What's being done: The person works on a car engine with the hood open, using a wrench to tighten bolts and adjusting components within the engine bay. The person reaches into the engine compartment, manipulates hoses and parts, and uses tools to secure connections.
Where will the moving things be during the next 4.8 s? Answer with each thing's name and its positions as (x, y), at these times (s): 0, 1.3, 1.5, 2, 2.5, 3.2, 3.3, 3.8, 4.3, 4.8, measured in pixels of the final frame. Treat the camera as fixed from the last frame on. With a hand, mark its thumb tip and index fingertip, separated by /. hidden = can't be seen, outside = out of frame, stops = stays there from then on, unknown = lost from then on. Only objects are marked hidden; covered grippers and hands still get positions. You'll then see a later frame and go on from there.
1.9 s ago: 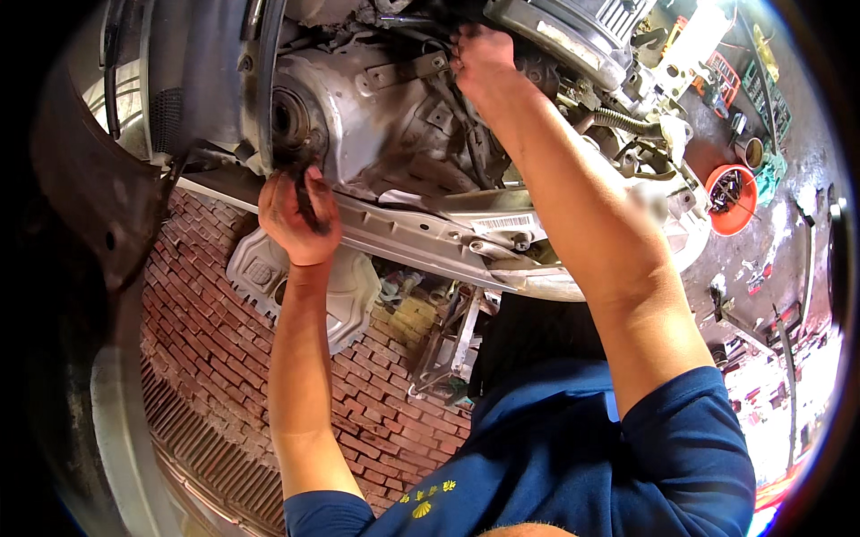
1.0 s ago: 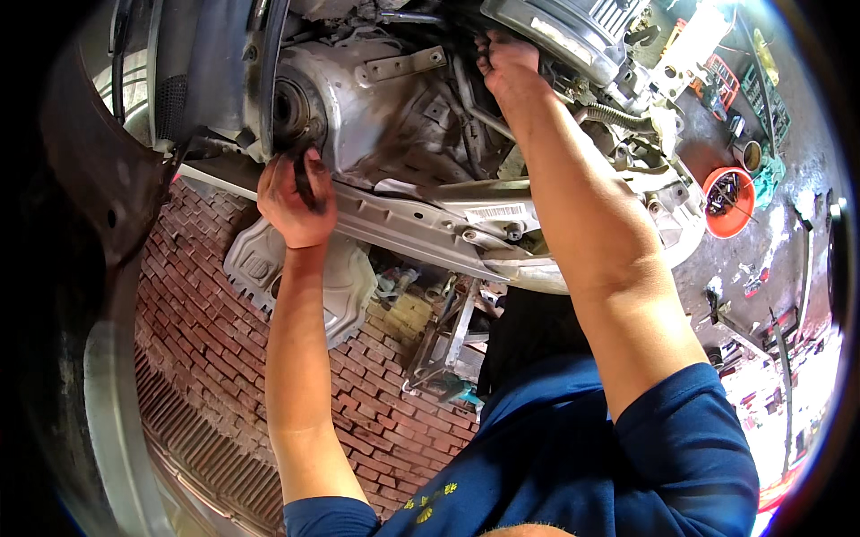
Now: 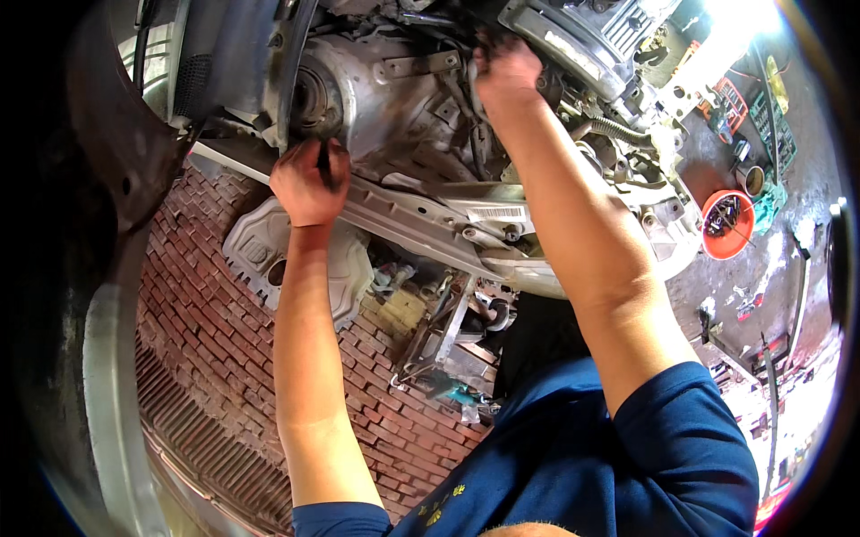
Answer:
metal wrench: (473, 38) (447, 31) (487, 39) (482, 49) (456, 40) (532, 31) (467, 56) (446, 29) (483, 40) (491, 43)
left hand: (337, 138)/(324, 159) (336, 137)/(323, 156) (330, 143)/(318, 164) (331, 142)/(319, 162) (335, 137)/(321, 154) (375, 98)/(359, 118) (326, 150)/(315, 170) (335, 138)/(322, 157) stops
right hand: (512, 31)/(501, 26) (482, 28)/(474, 22) (519, 51)/(510, 38) (520, 44)/(509, 38) (495, 41)/(489, 35) (580, 39)/(573, 31) (515, 55)/(507, 48) (487, 27)/(480, 21) (525, 45)/(515, 38) (528, 49)/(515, 38)

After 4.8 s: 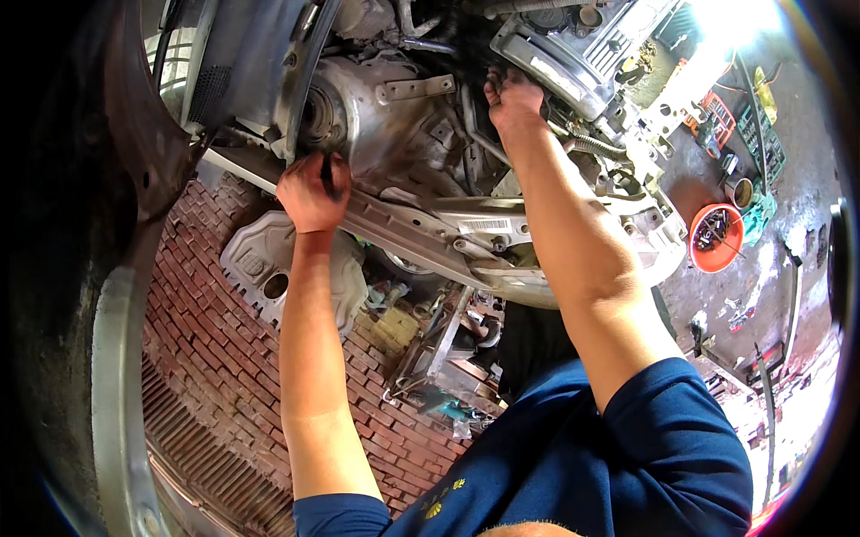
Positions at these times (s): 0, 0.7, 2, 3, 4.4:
metal wrench: (481, 67) (447, 61) (436, 58) stops
right hand: (515, 72)/(503, 63) (491, 63)/(473, 56) (472, 59)/(466, 52) (482, 57)/(475, 55) (470, 53)/(467, 49)

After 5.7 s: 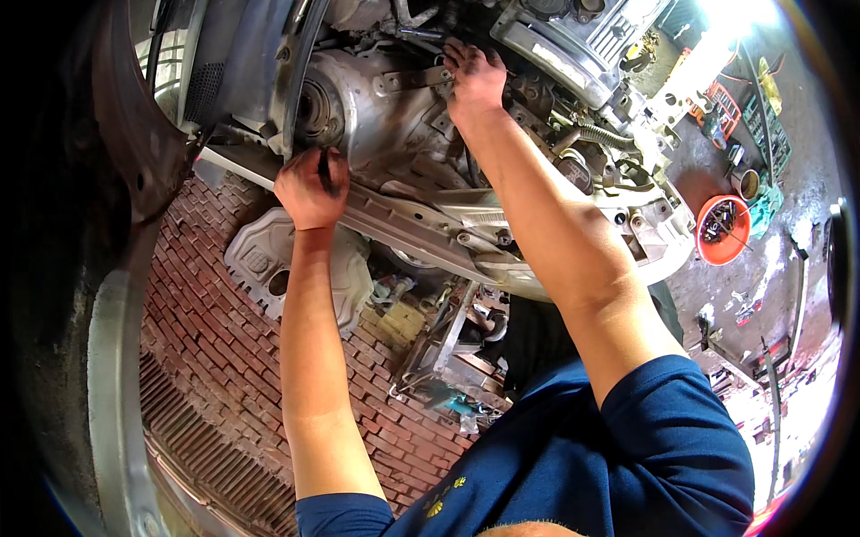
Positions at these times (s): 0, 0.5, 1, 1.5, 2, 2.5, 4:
metal wrench: (434, 47) (477, 58) (463, 61) (435, 45) (433, 53) (483, 67) (524, 42)
left hand: (335, 149)/(324, 167) (335, 149)/(323, 166) (334, 150)/(322, 169) (335, 149)/(322, 166) (391, 63)/(370, 68) (405, 49)/(393, 50) (397, 56)/(381, 59)
right hand: (469, 43)/(475, 38) (514, 60)/(502, 53) (503, 61)/(492, 52) (469, 42)/(467, 37) (469, 44)/(463, 40) (534, 58)/(527, 49) (496, 77)/(495, 65)

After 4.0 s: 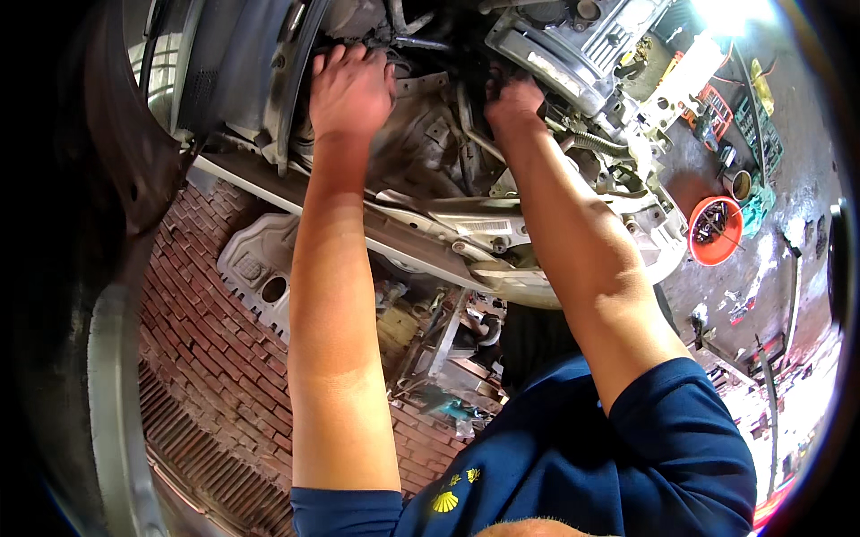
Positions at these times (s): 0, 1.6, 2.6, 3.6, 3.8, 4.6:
blue work light on a curved metal arm: (726, 13) (726, 13) (726, 13) (731, 73) (768, 79) outside
left hand: (359, 99)/(345, 102) (335, 124)/(320, 131) (386, 220)/(358, 210) (410, 367)/(400, 373) (390, 350)/(378, 348) (403, 225)/(381, 208)
right hand: (454, 107)/(453, 95) (420, 133)/(416, 129) (718, 122)/(718, 117) (738, 181)/(740, 179) (746, 197)/(750, 198) (688, 63)/(691, 42)

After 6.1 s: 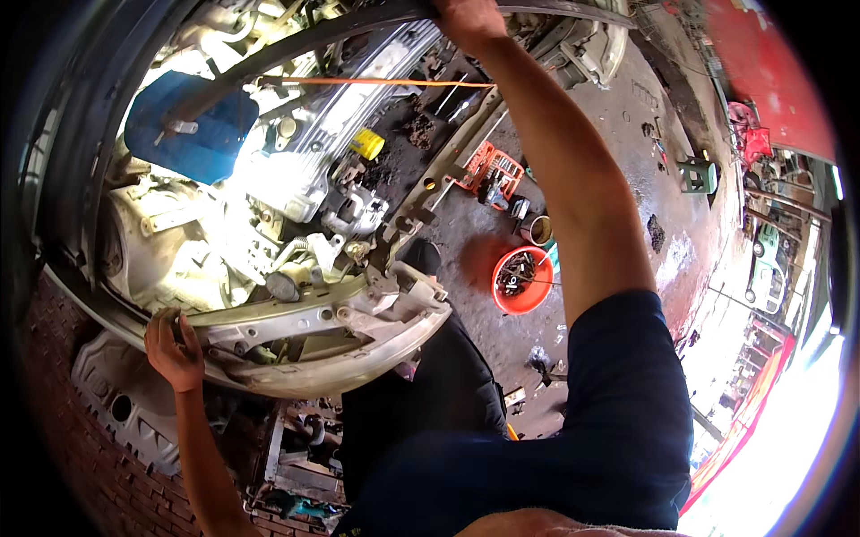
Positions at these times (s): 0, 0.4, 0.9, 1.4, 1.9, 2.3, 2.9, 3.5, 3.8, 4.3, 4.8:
blue work light on a curved metal arm: (192, 128) (205, 138) (156, 208) stops
left hand: (176, 320)/(172, 314) (176, 326)/(169, 321) (181, 324)/(172, 316) (155, 226)/(150, 213) (163, 222)/(153, 219) (165, 221)/(152, 219) (166, 221)/(153, 217) (169, 220)/(153, 208) (168, 217)/(151, 201) (167, 216)/(152, 206) (176, 206)/(160, 197)
right hand: (429, 7)/outside outside (305, 215)/(297, 178) (232, 210)/(238, 203) (217, 214)/(235, 199) (217, 210)/(226, 203) (235, 191)/(226, 192) (223, 186)/(207, 180) (218, 179)/(198, 169) (223, 177)/(214, 173) (233, 187)/(228, 181)

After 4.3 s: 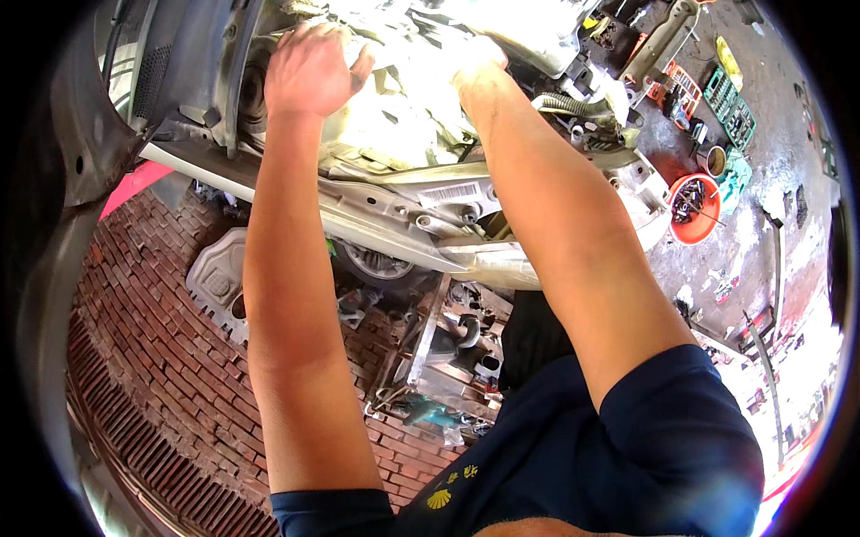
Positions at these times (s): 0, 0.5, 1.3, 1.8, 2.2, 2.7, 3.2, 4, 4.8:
left hand: (366, 44)/(336, 38) (382, 30)/(352, 25) (365, 46)/(336, 38) (364, 47)/(334, 40) (364, 51)/(334, 44) (366, 50)/(334, 43) (362, 51)/(332, 45) (363, 53)/(334, 47) (360, 47)/(331, 36)
right hand: (434, 17)/(417, 16) (442, 34)/(431, 30) (401, 13)/(380, 4) (454, 22)/(438, 11) (451, 37)/(443, 34) (392, 53)/(393, 49) (400, 68)/(405, 63) (440, 46)/(446, 45) (375, 47)/(379, 42)

